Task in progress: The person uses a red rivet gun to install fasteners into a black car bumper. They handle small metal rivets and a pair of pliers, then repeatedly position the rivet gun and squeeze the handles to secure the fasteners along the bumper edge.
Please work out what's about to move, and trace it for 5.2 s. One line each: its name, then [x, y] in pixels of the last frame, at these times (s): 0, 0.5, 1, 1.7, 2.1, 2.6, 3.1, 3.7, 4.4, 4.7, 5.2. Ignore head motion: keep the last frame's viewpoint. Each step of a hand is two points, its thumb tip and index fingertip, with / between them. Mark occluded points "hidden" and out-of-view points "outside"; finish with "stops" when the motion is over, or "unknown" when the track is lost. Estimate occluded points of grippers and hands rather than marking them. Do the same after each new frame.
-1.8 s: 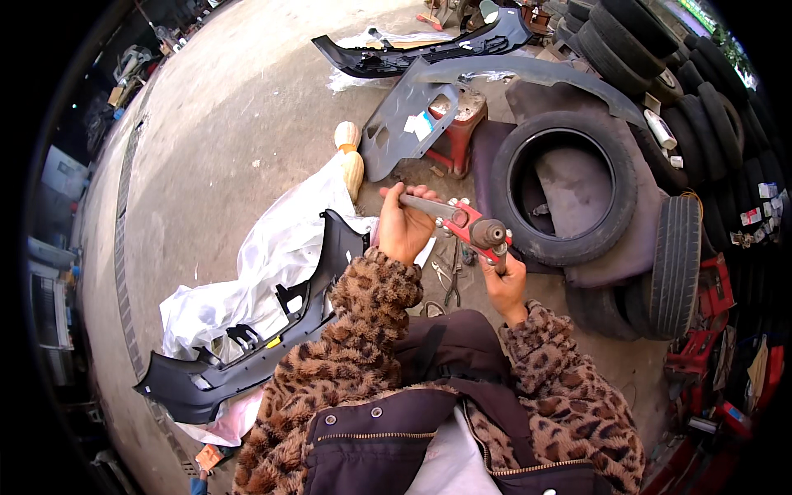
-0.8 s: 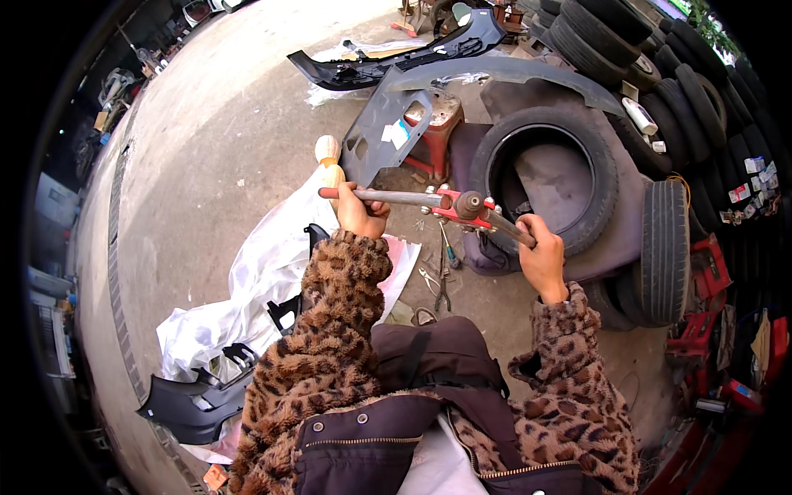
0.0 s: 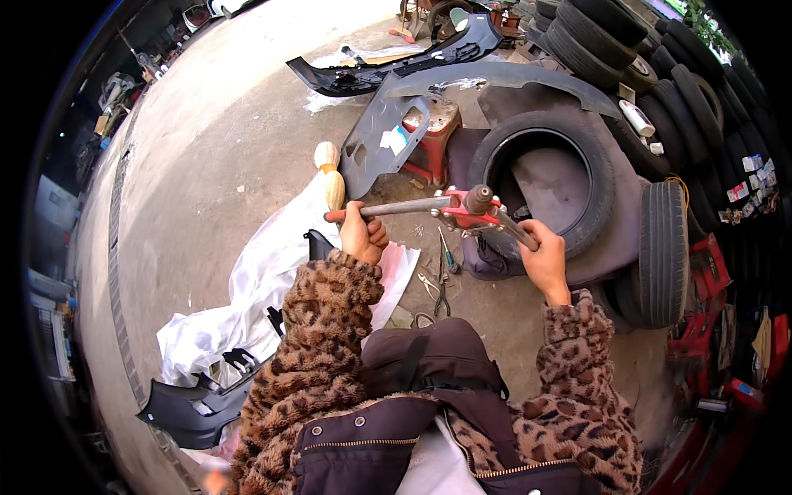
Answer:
red long-handled rivet gun: [468, 209] [508, 217] [436, 199] [454, 252] [471, 262] [454, 152] [444, 170] [453, 162] [504, 130] [435, 224] [444, 228]
left hand: [366, 200]/[369, 219] [412, 198]/[415, 219] [437, 225]/[436, 250] [417, 218]/[420, 239] [409, 213]/[411, 237] [311, 189]/[324, 222] [440, 40]/[408, 77] [376, 46]/[369, 75] [339, 124]/[372, 138] [365, 153]/[374, 164] [364, 150]/[373, 162]
right hand: [512, 232]/[513, 222] [492, 221]/[495, 216] [478, 221]/[478, 206] [472, 228]/[470, 219] [477, 233]/[475, 223] [493, 228]/[490, 230] [476, 239]/[466, 248] [482, 238]/[474, 244] [502, 219]/[503, 227] [470, 259]/[481, 254] [470, 262]/[481, 256]

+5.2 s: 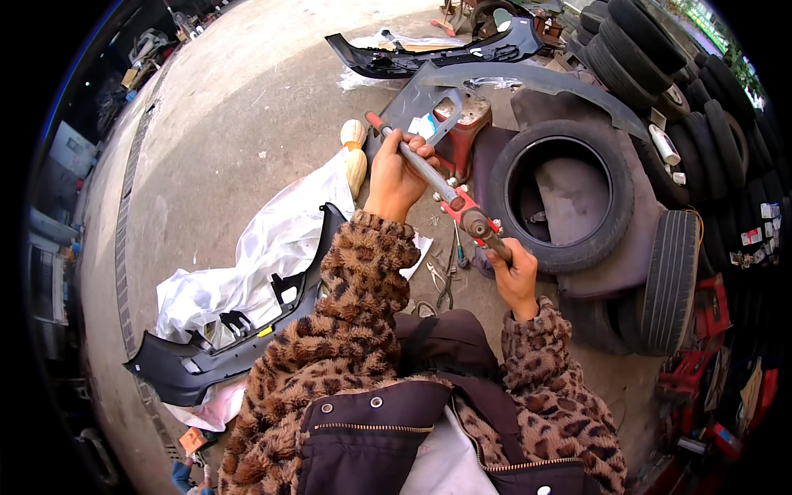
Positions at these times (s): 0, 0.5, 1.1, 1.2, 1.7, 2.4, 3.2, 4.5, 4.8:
red long-handled rivet gun: [465, 213] [469, 204] [480, 246] [479, 258] [489, 289] [408, 287] [420, 281] [425, 297] [422, 291]
left hand: [399, 126]/[406, 139] [411, 147]/[423, 164] [463, 265]/[465, 214] [462, 275]/[467, 229] [454, 311]/[464, 272] [379, 310]/[378, 292] [413, 300]/[416, 311] [432, 334]/[433, 346] [435, 327]/[434, 334]
right hand: [486, 250]/[497, 247] [492, 249]/[502, 247] [495, 272]/[504, 267] [489, 276]/[500, 268] [476, 282]/[480, 269] [413, 310]/[417, 309] [450, 328]/[451, 335] [454, 322]/[460, 324] [451, 324]/[457, 327]

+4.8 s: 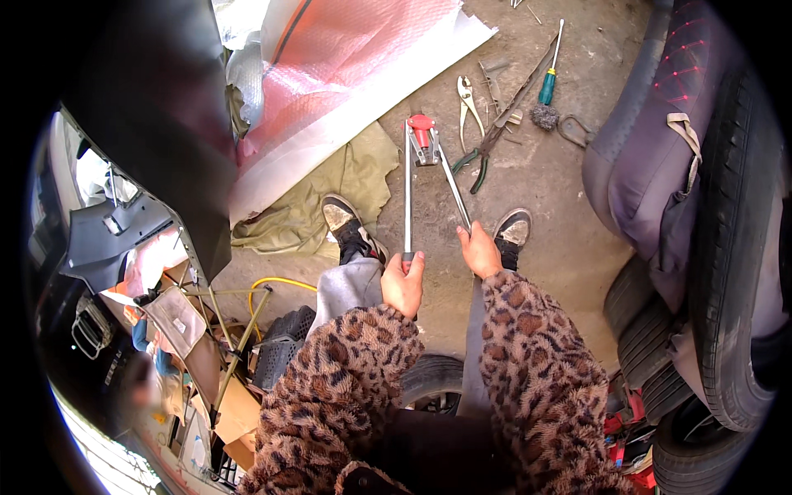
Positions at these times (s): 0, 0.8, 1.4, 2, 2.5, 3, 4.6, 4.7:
red long-handled rivet gun: [422, 136] [402, 194] [391, 226] [454, 253] [484, 299] [473, 337] hidden hidden
small metal rivet: hidden hidden hidden [535, 196] [642, 305] [623, 347] hidden hidden
left hand: [420, 249]/[413, 263] [388, 209]/[393, 203] [389, 267]/[376, 238] [438, 309]/[422, 262] [453, 373]/[445, 314] [440, 402]/[432, 352] unknown
right hand: [459, 231]/[468, 236] [462, 203]/[469, 211] [485, 114]/[492, 118] [557, 183]/[549, 170] [674, 291]/[671, 260] [640, 346]/[641, 337] unknown

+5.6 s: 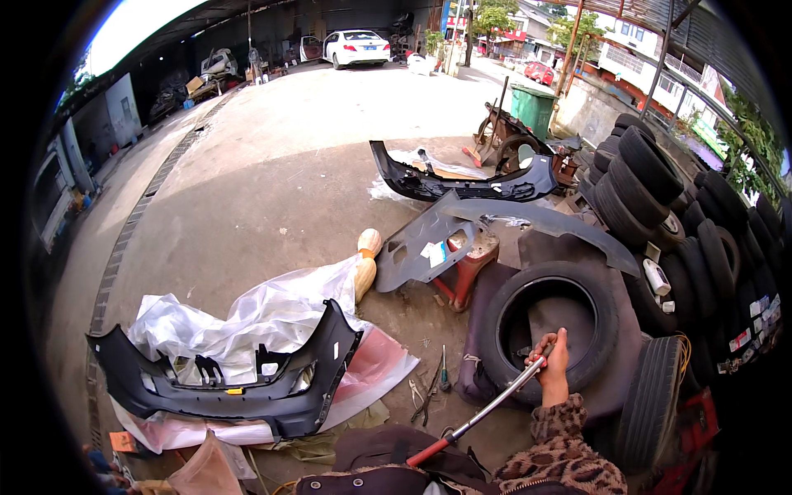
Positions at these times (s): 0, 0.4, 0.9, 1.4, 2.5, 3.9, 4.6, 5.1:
red long-handled rivet gun: [531, 370] [536, 374] [536, 364] [527, 349] [470, 326] [415, 364] [380, 389] [338, 387]
small metal rivet: hidden hidden hidden hidden [497, 280] [449, 327] [393, 333] [330, 333]
left hand: [177, 364]/[162, 354] [256, 398]/[246, 388] [289, 468]/[283, 465] outside [391, 352]/[381, 348] [355, 410]/[343, 405] [339, 441]/[328, 439] [286, 411]/[306, 412]
right hand: [564, 329]/[546, 342] [570, 329]/[550, 345] [574, 312]/[550, 331] [563, 291]/[539, 311] [500, 267]/[504, 280] [438, 332]/[447, 327] [389, 356]/[392, 356] [377, 399]/[385, 417]

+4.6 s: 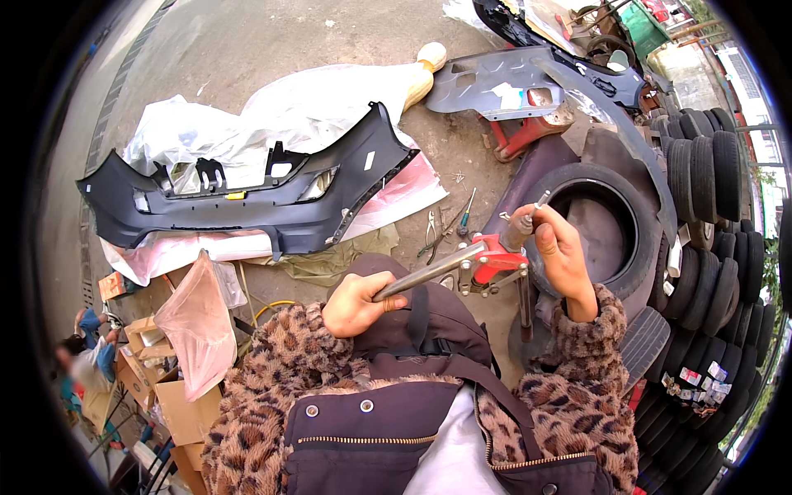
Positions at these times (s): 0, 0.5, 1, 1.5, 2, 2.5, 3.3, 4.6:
red long-handled rivet gun: [494, 256] [426, 233] [417, 242] [426, 255] [420, 261] [432, 209] [419, 209] [369, 237]
small metal rivet: [543, 198] [437, 157] [423, 185] hidden hidden hidden hidden hidden
left hand: [407, 304]/[390, 298] [348, 257]/[365, 255] [424, 154]/[439, 183] [435, 192]/[445, 212] [377, 265]/[387, 278] [412, 223]/[415, 240] [381, 227]/[382, 230] [362, 212]/[361, 205]
right hand: [540, 229]/[518, 219] [474, 262]/[468, 282] [463, 278]/[459, 294] [469, 288]/[468, 299] [456, 296]/[456, 306] [422, 251]/[455, 217] [415, 214]/[421, 206] [367, 244]/[377, 230]

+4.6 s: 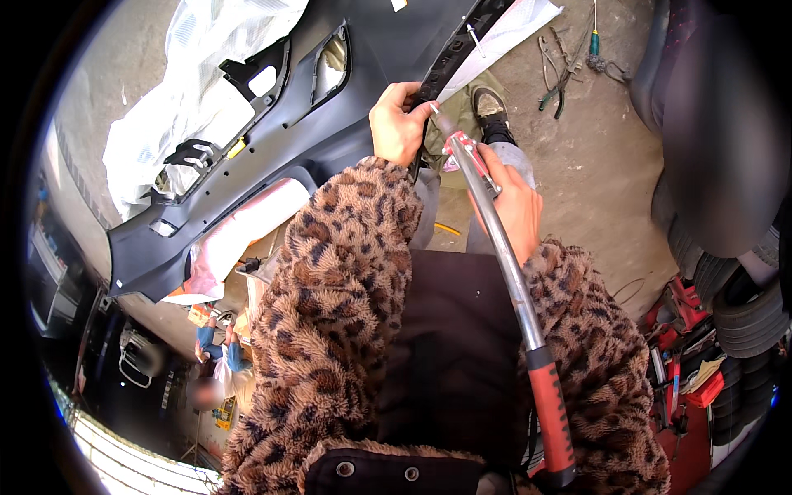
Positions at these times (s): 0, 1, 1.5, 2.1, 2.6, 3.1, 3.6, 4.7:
red long-handled rivet gun: [470, 167] [440, 142] [427, 139] [430, 127] [430, 139] [472, 145] [470, 141] [489, 142]
left hand: [431, 104]/[420, 89] [424, 97]/[425, 81] [407, 89]/[412, 74] [409, 94]/[418, 77] [406, 89]/[413, 77] [435, 106]/[432, 82] [438, 100]/[431, 87] [448, 98]/[439, 92]
right hand: [472, 187]/[483, 144] [452, 173]/[465, 119] [427, 162]/[440, 110] [457, 140]/[441, 107] [437, 170]/[440, 109] [460, 161]/[466, 137] [454, 153]/[465, 128] [476, 156]/[479, 139]

